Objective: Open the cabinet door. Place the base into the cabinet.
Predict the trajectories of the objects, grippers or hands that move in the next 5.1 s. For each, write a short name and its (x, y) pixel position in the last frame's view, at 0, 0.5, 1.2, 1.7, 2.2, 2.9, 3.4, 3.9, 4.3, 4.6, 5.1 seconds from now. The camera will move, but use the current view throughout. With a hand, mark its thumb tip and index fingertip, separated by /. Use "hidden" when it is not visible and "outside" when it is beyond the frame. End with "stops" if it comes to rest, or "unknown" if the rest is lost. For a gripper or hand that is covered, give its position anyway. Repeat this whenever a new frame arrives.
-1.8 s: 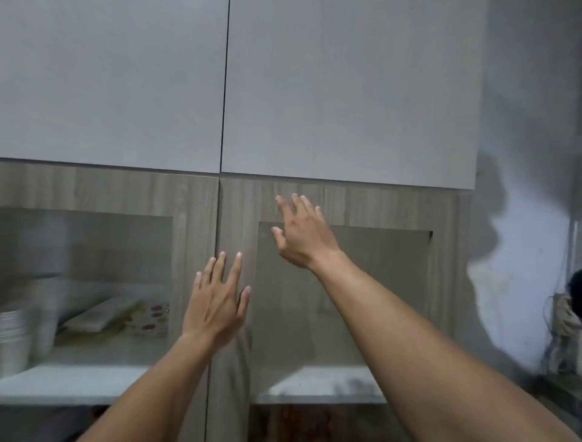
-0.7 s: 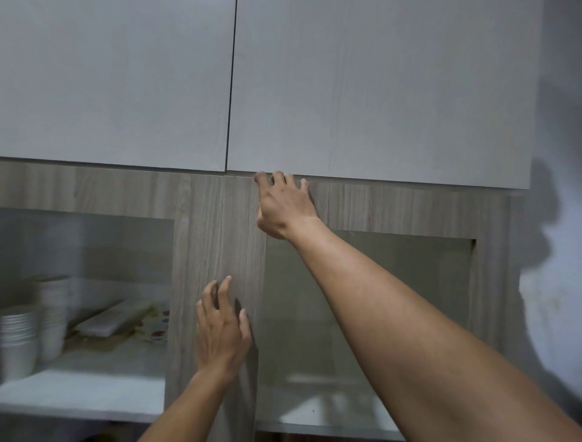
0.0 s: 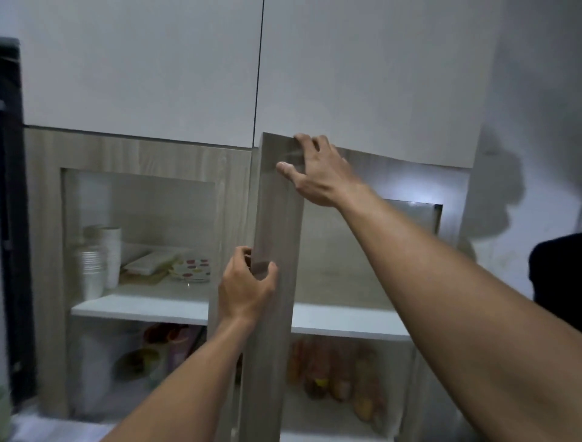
glass-paneled cabinet door: (350, 324) (391, 375) (524, 423) (535, 394) (534, 395) (525, 373) stops
left hand: (273, 262)/(257, 256) (353, 330)/(329, 305) outside outside outside outside (347, 321)/(323, 279) (114, 353)/(96, 312) outside outside outside
right hand: (279, 161)/(297, 136) (385, 160)/(398, 115) outside outside outside outside (407, 291)/(405, 248) (177, 316)/(188, 275) (40, 383)/(53, 340) (3, 421)/(4, 390) outside

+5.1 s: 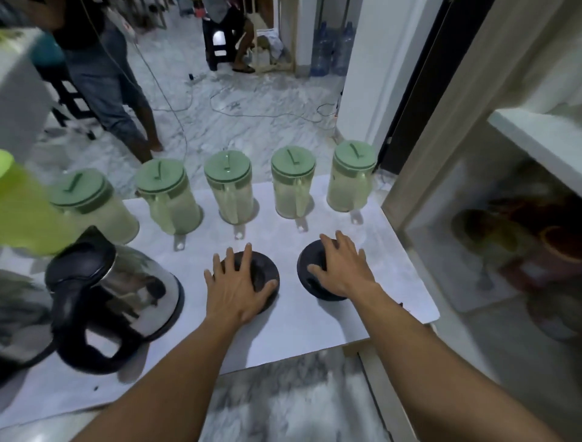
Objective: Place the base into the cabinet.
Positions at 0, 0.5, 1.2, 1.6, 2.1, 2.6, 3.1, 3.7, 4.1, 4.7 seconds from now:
round black kettle base: (249, 281) (249, 281) (249, 282) (249, 283) (252, 269) (259, 239) (318, 235) hidden hidden hidden
round black kettle base with cord: (326, 270) (326, 270) (323, 268) (323, 266) (335, 260) (373, 246) outside hidden hidden hidden
left hand: (275, 278)/(247, 242) (276, 287)/(244, 254) (279, 302)/(244, 269) (279, 304)/(246, 271) (283, 290)/(249, 257) (291, 282)/(254, 226) (344, 351)/(324, 206) unknown
right hand: (311, 264)/(325, 233) (300, 283)/(322, 245) (305, 298)/(330, 258) (306, 295)/(330, 252) (315, 288)/(341, 249) (339, 278)/(383, 236) outside unknown

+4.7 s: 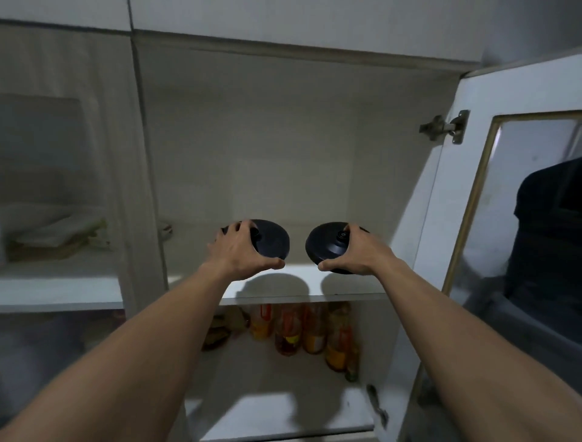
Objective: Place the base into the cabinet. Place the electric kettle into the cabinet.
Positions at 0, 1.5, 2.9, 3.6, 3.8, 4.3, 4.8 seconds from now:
round black kettle base: (256, 242) (276, 233) (278, 237) stops
round black kettle base with cord: (337, 245) (315, 232) (319, 243) stops
left hand: (285, 262)/(255, 232) (298, 235)/(274, 224) (253, 213)/(230, 185) outside unknown
right hand: (317, 266)/(344, 231) (303, 235)/(321, 224) (279, 203)/(296, 181) outside unknown

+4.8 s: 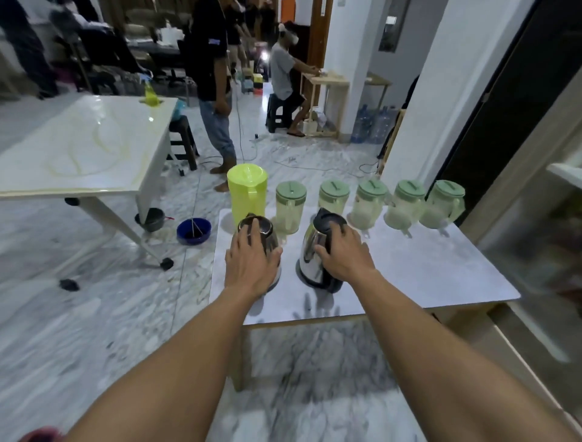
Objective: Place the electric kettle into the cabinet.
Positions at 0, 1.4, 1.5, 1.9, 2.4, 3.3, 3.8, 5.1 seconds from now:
steel electric kettle with silver-rimmed lid: (257, 251) (271, 231) (273, 219) (300, 169) (478, 158) hidden hidden outside
steel electric kettle with black lid: (322, 251) (331, 236) (339, 227) (401, 188) outside hidden hidden hidden
left hand: (277, 246)/(253, 221) (274, 231)/(272, 240) (276, 214)/(275, 224) (308, 151)/(301, 165) (508, 123)/(480, 138) unknown
right hand: (318, 246)/(332, 229) (342, 238)/(348, 246) (350, 227)/(356, 236) (416, 175)/(421, 188) outside unknown

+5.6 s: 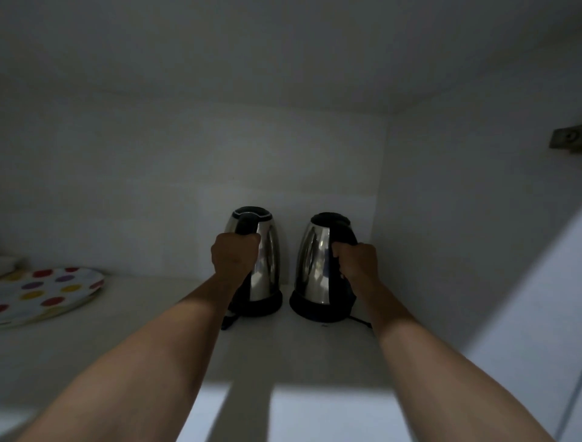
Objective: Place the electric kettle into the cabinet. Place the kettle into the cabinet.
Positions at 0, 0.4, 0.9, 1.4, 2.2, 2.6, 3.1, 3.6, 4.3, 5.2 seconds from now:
left hand: (255, 237)/(246, 247) (264, 237)/(258, 246) (274, 225)/(272, 249) (281, 229)/(276, 252) (288, 224)/(275, 221) (242, 248)/(225, 225) outside unknown
right hand: (333, 252)/(336, 259) (331, 252)/(335, 257) (339, 245)/(346, 250) (342, 252)/(361, 253) (341, 244)/(357, 225) (300, 259)/(318, 239) (32, 383)/(138, 295) unknown

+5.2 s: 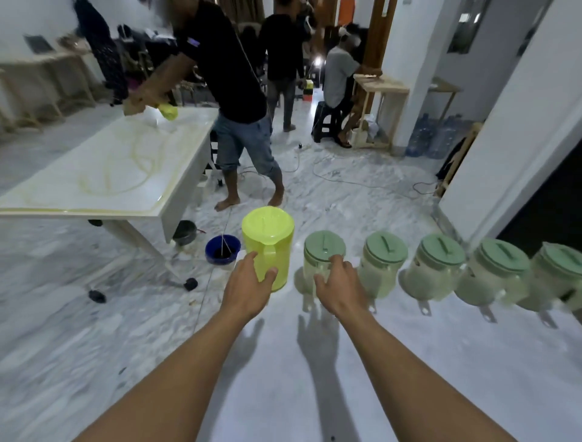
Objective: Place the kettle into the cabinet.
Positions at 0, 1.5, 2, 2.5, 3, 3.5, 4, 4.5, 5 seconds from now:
lime-yellow plastic pitcher: (267, 246) (259, 225) (313, 191) outside hidden hidden hidden hidden hidden
translucent pitcher with green lid: (323, 260) (322, 247) (417, 242) outside hidden hidden hidden hidden hidden
left hand: (274, 267)/(253, 251) (255, 225)/(252, 240) (297, 173)/(287, 195) outside unknown
right hand: (318, 274)/(330, 265) (318, 250)/(323, 259) (413, 234)/(418, 255) unknown

